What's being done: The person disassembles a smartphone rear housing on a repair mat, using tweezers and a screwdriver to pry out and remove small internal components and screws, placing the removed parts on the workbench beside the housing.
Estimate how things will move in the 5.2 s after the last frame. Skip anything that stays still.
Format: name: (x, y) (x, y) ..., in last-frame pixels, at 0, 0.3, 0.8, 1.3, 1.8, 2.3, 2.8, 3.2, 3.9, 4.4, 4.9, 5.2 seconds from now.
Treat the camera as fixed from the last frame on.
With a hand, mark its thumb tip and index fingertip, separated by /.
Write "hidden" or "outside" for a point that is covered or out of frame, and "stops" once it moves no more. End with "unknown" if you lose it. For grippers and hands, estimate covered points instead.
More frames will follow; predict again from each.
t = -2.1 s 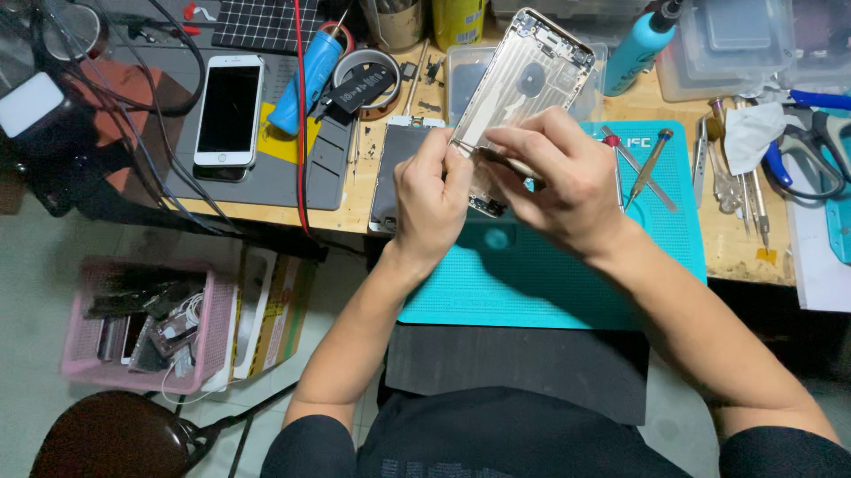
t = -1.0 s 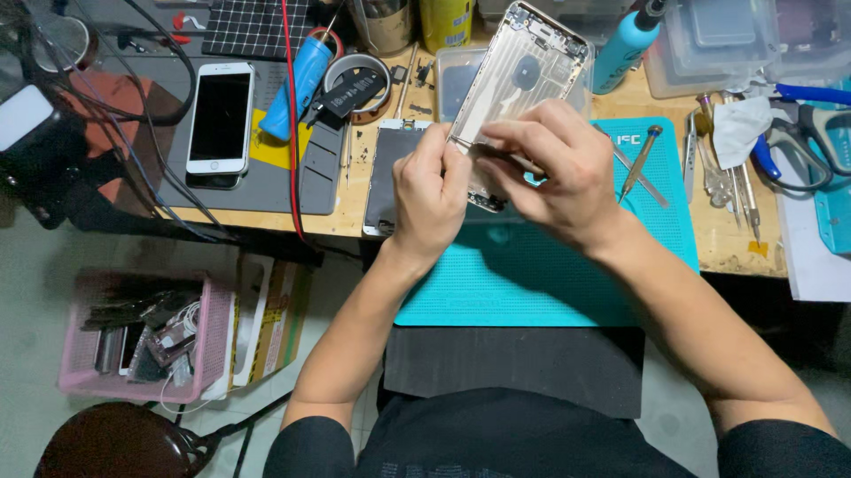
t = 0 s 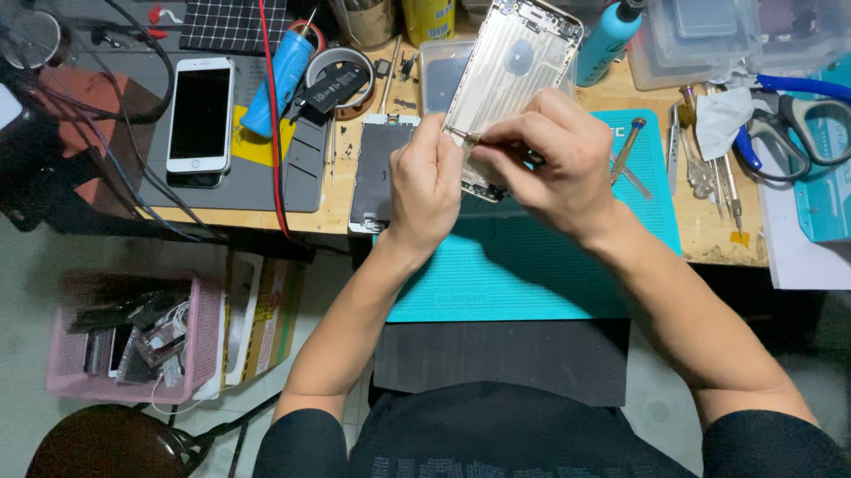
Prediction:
gold smartphone rear housing: (508, 90) (512, 91) (393, 86) (403, 97) (466, 109) (459, 105) (454, 105) (454, 104) (456, 108) (477, 130) stops
brass and black precision screwdriver: (495, 145) (501, 141) (589, 144) (566, 164) (555, 162) (549, 173) (548, 177) (547, 178) (553, 176) (513, 193) (490, 202) (490, 204)
left hand: (447, 130)/(457, 126) (454, 129)/(463, 118) (382, 143)/(384, 110) (405, 161)/(421, 121) (485, 187)/(485, 157) (486, 184)/(483, 168) (481, 184)/(482, 173) (483, 185)/(484, 174) (477, 177)/(464, 125) (434, 162)/(462, 113) (399, 97)/(495, 104) (402, 100)/(498, 104)
right hand: (480, 150)/(491, 131) (486, 147)/(495, 128) (567, 149)/(567, 129) (553, 175)/(549, 157) (546, 172)/(538, 149) (543, 185)/(532, 161) (538, 189)/(524, 164) (536, 188)/(524, 167) (543, 182)/(531, 160) (510, 202)/(489, 183) (491, 207)/(471, 193) (491, 216)/(471, 199)

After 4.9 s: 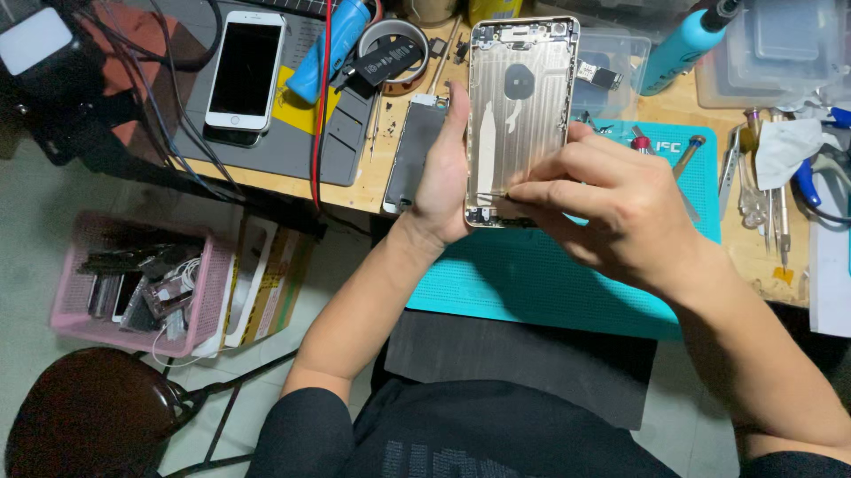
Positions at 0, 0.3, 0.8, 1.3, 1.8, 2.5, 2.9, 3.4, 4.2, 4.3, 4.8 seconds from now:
gold smartphone rear housing: (519, 122) (521, 123) (521, 123) (521, 126) (506, 118) (505, 118) (510, 119) (508, 117) (501, 115) (500, 116) (464, 101)
brass and black precision screwdriver: (532, 202) (531, 204) (530, 205) (527, 205) (518, 198) (516, 197) (520, 194) (521, 192) (521, 191) (519, 191) (561, 169)
left hand: (450, 79)/(550, 100) (454, 83)/(553, 101) (455, 82)/(557, 103) (454, 85)/(559, 107) (437, 83)/(550, 98) (440, 81)/(551, 97) (444, 82)/(552, 91) (440, 77)/(550, 93) (436, 81)/(537, 79) (437, 83)/(536, 78) (410, 67)/(500, 63)
right hand: (531, 207)/(515, 190) (529, 216)/(514, 196) (526, 215)/(511, 197) (519, 211)/(505, 193) (503, 209)/(502, 182) (506, 195)/(502, 179) (502, 204)/(503, 169) (504, 189)/(501, 172) (503, 204)/(503, 181) (501, 204)/(504, 183) (546, 177)/(545, 154)

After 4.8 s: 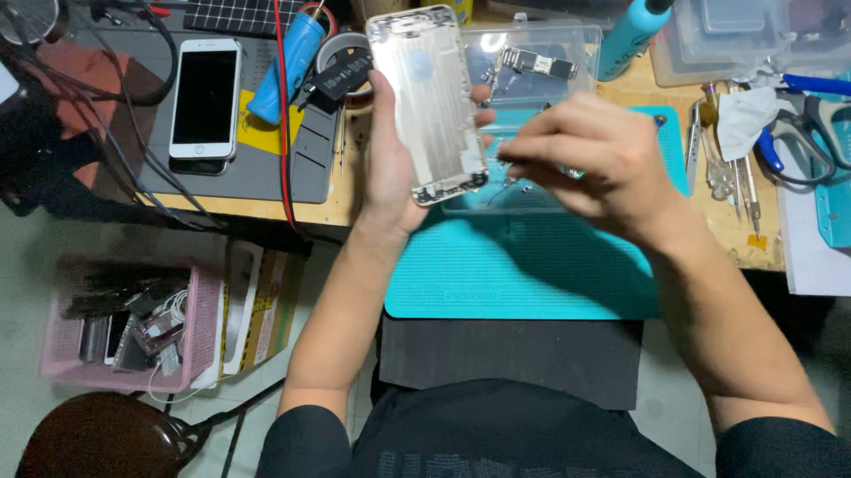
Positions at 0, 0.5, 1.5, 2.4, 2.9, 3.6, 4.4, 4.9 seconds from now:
gold smartphone rear housing: (428, 105) (390, 115) (408, 125) (510, 150) (509, 152) (510, 150) (508, 149) (511, 173)
brass and black precision screwdriver: (529, 162) (591, 145) (531, 145) (567, 138) (566, 150) (577, 149) (579, 154) (591, 134)
left hand: (370, 77)/(459, 64) (398, 119)/(380, 76) (412, 137)/(415, 97) (513, 148)/(517, 147) (506, 147)/(509, 152) (507, 154)/(516, 150) (508, 161)/(516, 143) (503, 192)/(492, 84)
right hand: (517, 172)/(512, 149) (574, 159)/(574, 135) (525, 158)/(533, 145) (548, 156)/(541, 140) (534, 163)/(533, 149) (544, 154)/(545, 142) (534, 157)/(537, 144) (558, 138)/(557, 124)

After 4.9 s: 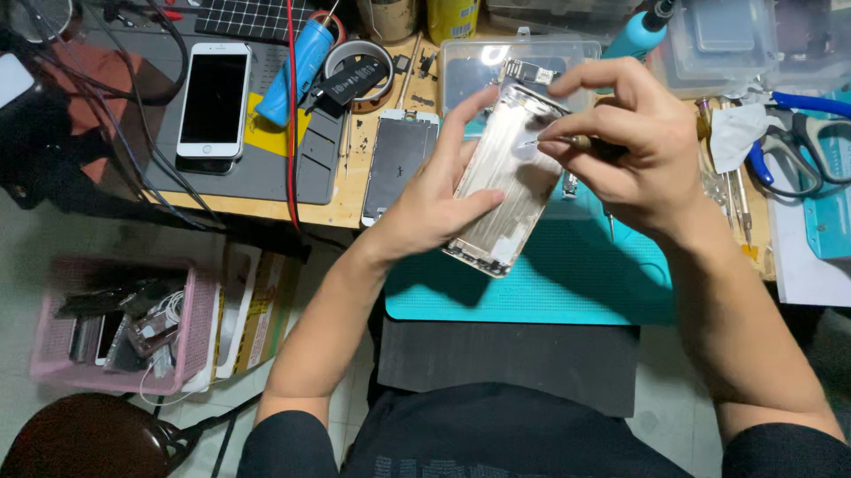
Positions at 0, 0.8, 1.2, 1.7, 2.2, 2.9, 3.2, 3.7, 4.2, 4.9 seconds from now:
gold smartphone rear housing: (512, 179) (522, 167) (521, 169) (535, 170) (438, 111) (537, 212) (527, 198) (522, 207) (521, 210) (509, 210)
brass and black precision screwdriver: (590, 143) (624, 111) (612, 117) (647, 105) (565, 148) (628, 117) (592, 139) (577, 149) (573, 152) (572, 154)
left hand: (504, 198)/(495, 93) (463, 187)/(488, 112) (469, 187)/(492, 124) (470, 187)/(505, 137) (474, 143)/(474, 111) (503, 175)/(533, 149) (510, 165)/(535, 147) (506, 171)/(526, 153) (516, 167)/(524, 148) (514, 160)/(505, 161)
right hand: (558, 147)/(558, 133) (580, 126)/(634, 147) (582, 130)/(585, 112) (610, 108)/(610, 98) (529, 160)/(528, 154) (583, 135)/(582, 139) (558, 149)/(562, 131) (548, 157)/(552, 142) (543, 160)/(545, 146) (544, 160)/(540, 137)

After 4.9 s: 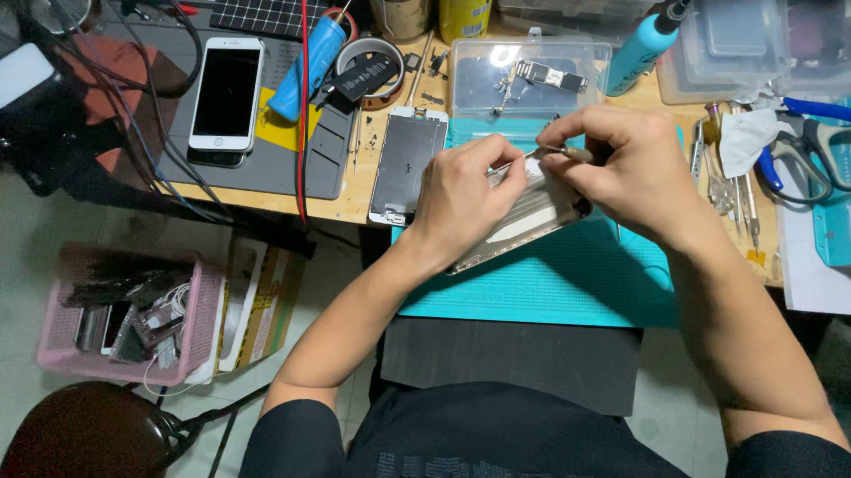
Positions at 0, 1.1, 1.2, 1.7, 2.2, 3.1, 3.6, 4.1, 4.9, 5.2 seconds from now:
gold smartphone rear housing: (516, 210) (485, 197) (469, 182) (446, 168) (467, 168) (470, 167) (465, 167) (460, 167) stops
brass and black precision screwdriver: (580, 155) (588, 96) (608, 117) (593, 151) (593, 170) (612, 183) (601, 171) (551, 163) (568, 189) (562, 192)
left hand: (522, 160)/(513, 160) (492, 150)/(482, 148) (472, 141)/(463, 139) (442, 121)/(443, 110) (464, 124)/(461, 94) (467, 123)/(464, 95) (458, 120)/(456, 93) (454, 120)/(451, 93) (449, 120)/(446, 94) (448, 121)/(443, 94)
right hand: (552, 161)/(549, 138) (581, 115)/(579, 95) (590, 122)/(582, 98) (576, 162)/(571, 142) (577, 181)/(570, 163) (594, 195)/(595, 176) (579, 178)/(578, 161) (529, 159)/(528, 164) (547, 202)/(544, 185) (542, 207)/(539, 190)

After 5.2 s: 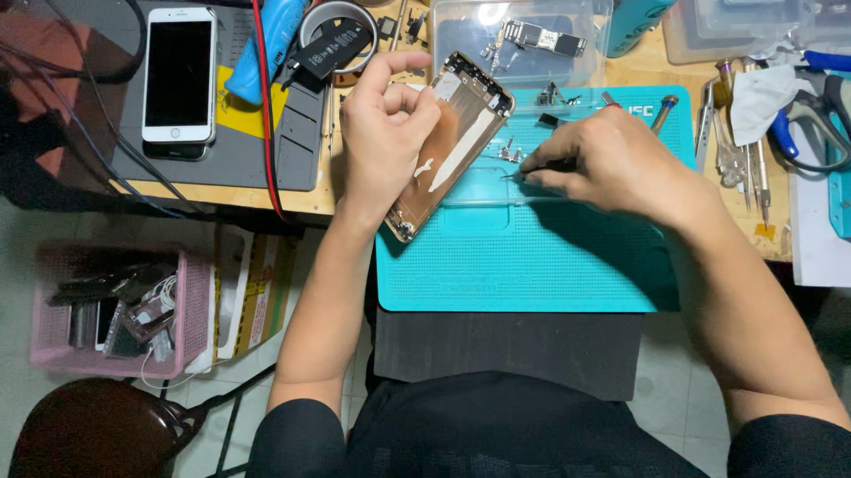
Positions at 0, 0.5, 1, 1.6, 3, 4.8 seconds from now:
gold smartphone rear housing: (445, 145) (494, 168) (509, 170) (507, 167) (507, 166) (489, 160)
brass and black precision screwdriver: (558, 166) (600, 134) (589, 133) (582, 133) (584, 133) (542, 112)
left hand: (432, 93)/(424, 62) (483, 114)/(476, 85) (505, 123)/(493, 109) (499, 121)/(488, 114) (499, 122)/(492, 107) (480, 104)/(478, 87)
right hand: (537, 184)/(534, 164) (591, 140)/(590, 117) (561, 127)/(549, 113) (547, 132)/(541, 114) (550, 133)/(543, 112) (522, 118)/(526, 98)

